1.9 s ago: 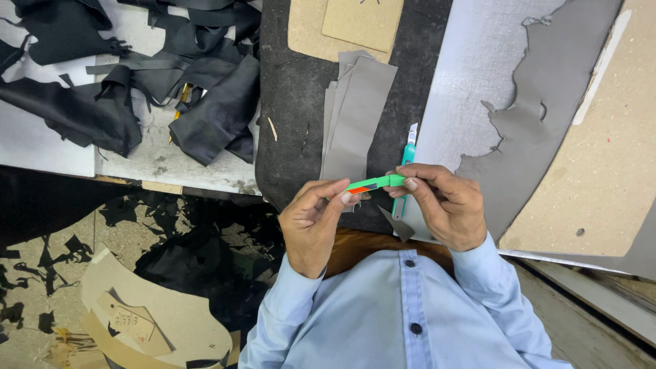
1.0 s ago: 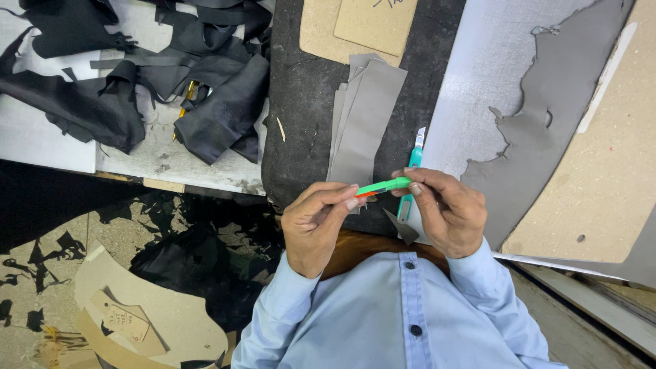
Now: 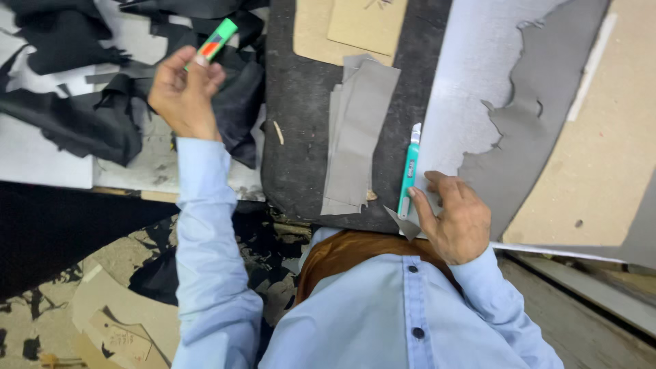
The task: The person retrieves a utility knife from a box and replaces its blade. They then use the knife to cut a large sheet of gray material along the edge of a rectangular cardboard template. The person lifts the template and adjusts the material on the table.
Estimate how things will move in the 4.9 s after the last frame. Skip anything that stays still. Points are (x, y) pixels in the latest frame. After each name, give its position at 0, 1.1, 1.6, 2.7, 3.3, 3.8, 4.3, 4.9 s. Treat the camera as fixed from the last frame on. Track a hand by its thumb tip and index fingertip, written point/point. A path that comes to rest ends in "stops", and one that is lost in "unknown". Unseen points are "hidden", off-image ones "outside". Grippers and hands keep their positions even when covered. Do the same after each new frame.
teal utility knife: (410, 171) outside outside outside outside outside outside outside
large rectangular cardboard template: (600, 144) (600, 144) (600, 144) (600, 144) (600, 144) (617, 114) (604, 128) (604, 128)
left hand: (198, 56)/(193, 49) (487, 233)/(493, 221) (601, 274)/(613, 262) outside outside outside outside outside
right hand: (413, 193)/(430, 177) (616, 294)/(618, 277) (655, 294)/outside outside (652, 192)/(653, 183) outside outside outside

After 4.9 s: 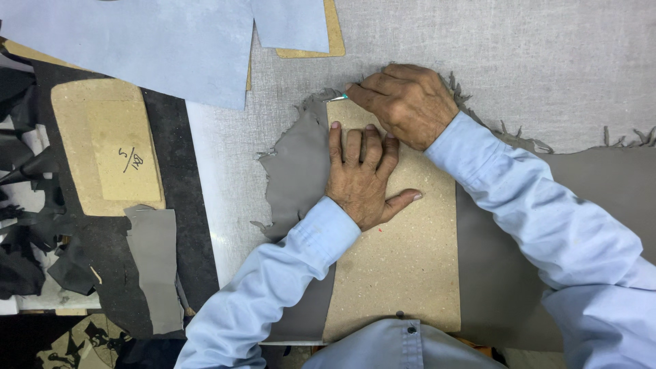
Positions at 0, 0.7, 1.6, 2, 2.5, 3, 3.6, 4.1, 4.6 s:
teal utility knife: (346, 96) (553, 104) (522, 330) (514, 353) (467, 359) outside outside outside (417, 356)
large rectangular cardboard template: (394, 215) (394, 215) (394, 215) (394, 215) (394, 215) (389, 222) (401, 225) (405, 229) (389, 228)
left hand: (419, 196)/(390, 135) (416, 197)/(387, 139) (311, 288)/(305, 277) (316, 351)/(312, 343) (343, 345)/(341, 331) (352, 347)/(350, 332) (351, 345)/(349, 329) (350, 346)/(351, 329) (337, 210)/(350, 187)
right hand: (373, 101)/(355, 86) (591, 114)/(573, 107) (519, 334)/(530, 325) (493, 344)/(508, 331) (459, 357)/(470, 336) outside outside/(490, 351) outside/(491, 351) (411, 353)/(426, 343)

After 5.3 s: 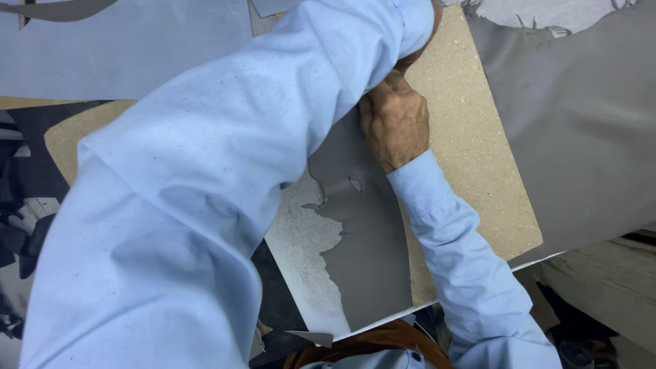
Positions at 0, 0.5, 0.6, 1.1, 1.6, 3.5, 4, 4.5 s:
teal utility knife: (445, 164) (385, 117) (374, 108) (402, 161) hidden (404, 229) (421, 275) (493, 299)
right hand: (365, 96)/(369, 90) (379, 109)/(375, 96) (382, 122)/(379, 105) (396, 159)/(404, 140) (368, 79)/(372, 77) (406, 248)/(411, 227) (423, 299)/(429, 278) (490, 299)/(502, 285)

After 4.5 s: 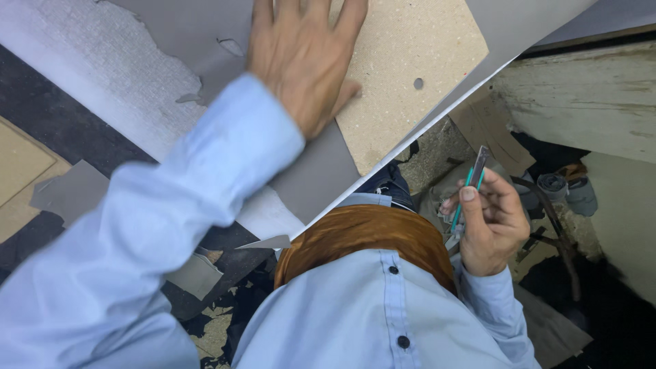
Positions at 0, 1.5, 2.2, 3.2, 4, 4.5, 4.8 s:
teal utility knife: (469, 189) (458, 130) (456, 130) (417, 102) (408, 94) (401, 88) (498, 100)
ragged gray leather offcut: hidden (251, 87) (50, 20) (43, 35) (47, 46) (24, 57) (40, 72)
left hand: (353, 84)/outside (264, 163)/(253, 172) (43, 129)/outside outside outside outside outside
right hand: (465, 190)/(477, 171) (439, 140)/(454, 125) (435, 140)/(449, 123) (410, 112)/(411, 81) outside (398, 108)/(402, 74) (476, 108)/(512, 70)

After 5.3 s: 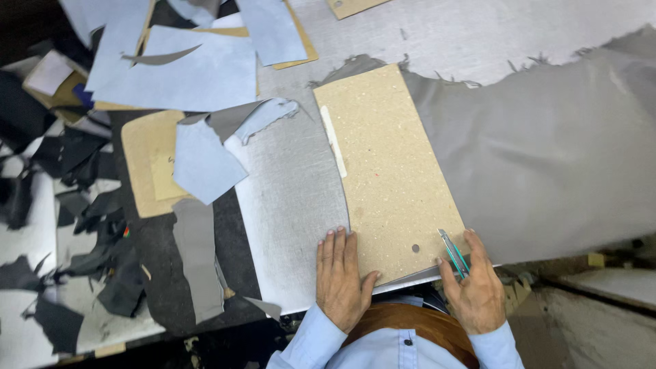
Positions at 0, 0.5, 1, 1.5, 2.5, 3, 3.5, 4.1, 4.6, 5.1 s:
teal utility knife: (455, 255) (458, 248) (560, 283) (547, 279) (552, 270) (624, 213) outside outside outside outside
large rectangular cardboard template: (386, 174) (390, 185) (566, 186) (540, 185) (533, 183) outside hidden hidden hidden hidden
large gray leather sheet: (543, 159) (543, 159) (543, 159) (543, 159) (543, 159) (543, 159) (496, 177) (445, 183) (463, 184) (473, 186)
cut gray leather panel: hidden hidden (365, 187) (360, 183) (300, 208) (292, 201) (253, 254) stops
left hand: (376, 273)/(350, 234) (372, 272)/(341, 240) (337, 221)/(322, 220) (331, 235)/(312, 226) (240, 263)/(228, 243) (312, 197)/(294, 177) (406, 106)/(390, 98) (351, 180)/(319, 160) (373, 251)/(368, 254) (546, 222)/(484, 173)
right hand: (441, 263)/(471, 234) (444, 254)/(444, 246) (548, 266)/(551, 273) (531, 265)/(531, 271) (532, 253)/(542, 251) outside outside outside outside outside

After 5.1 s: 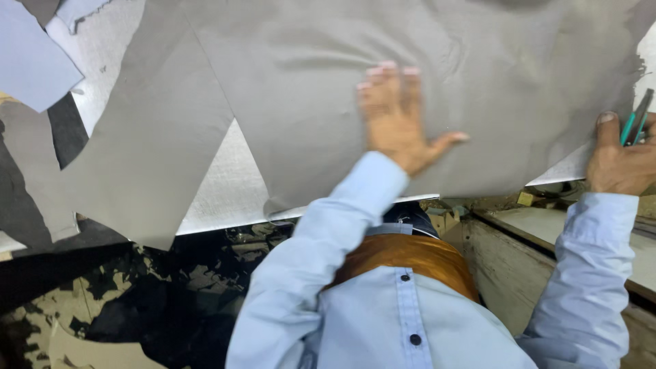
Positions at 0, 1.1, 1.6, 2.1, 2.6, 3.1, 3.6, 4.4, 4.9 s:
teal utility knife: (636, 121) (642, 125) outside outside outside (593, 226) (589, 237) outside outside
large gray leather sheet: (420, 92) (417, 106) (433, 113) (458, 100) (487, 113) (450, 161) (478, 159) (476, 136) (469, 95)
left hand: (462, 138)/(413, 69) (294, 198)/(264, 187) (321, 199)/(292, 179) (549, 126)/(518, 53) (561, 84)/(562, 7) (451, 189)/(442, 168) (466, 259)/(444, 239) (517, 147)/(489, 110) (533, 90)/(527, 24)
right hand: (604, 136)/(618, 136) (617, 135)/(620, 136) outside outside outside (593, 228)/(599, 210) (587, 246)/(583, 227) outside outside

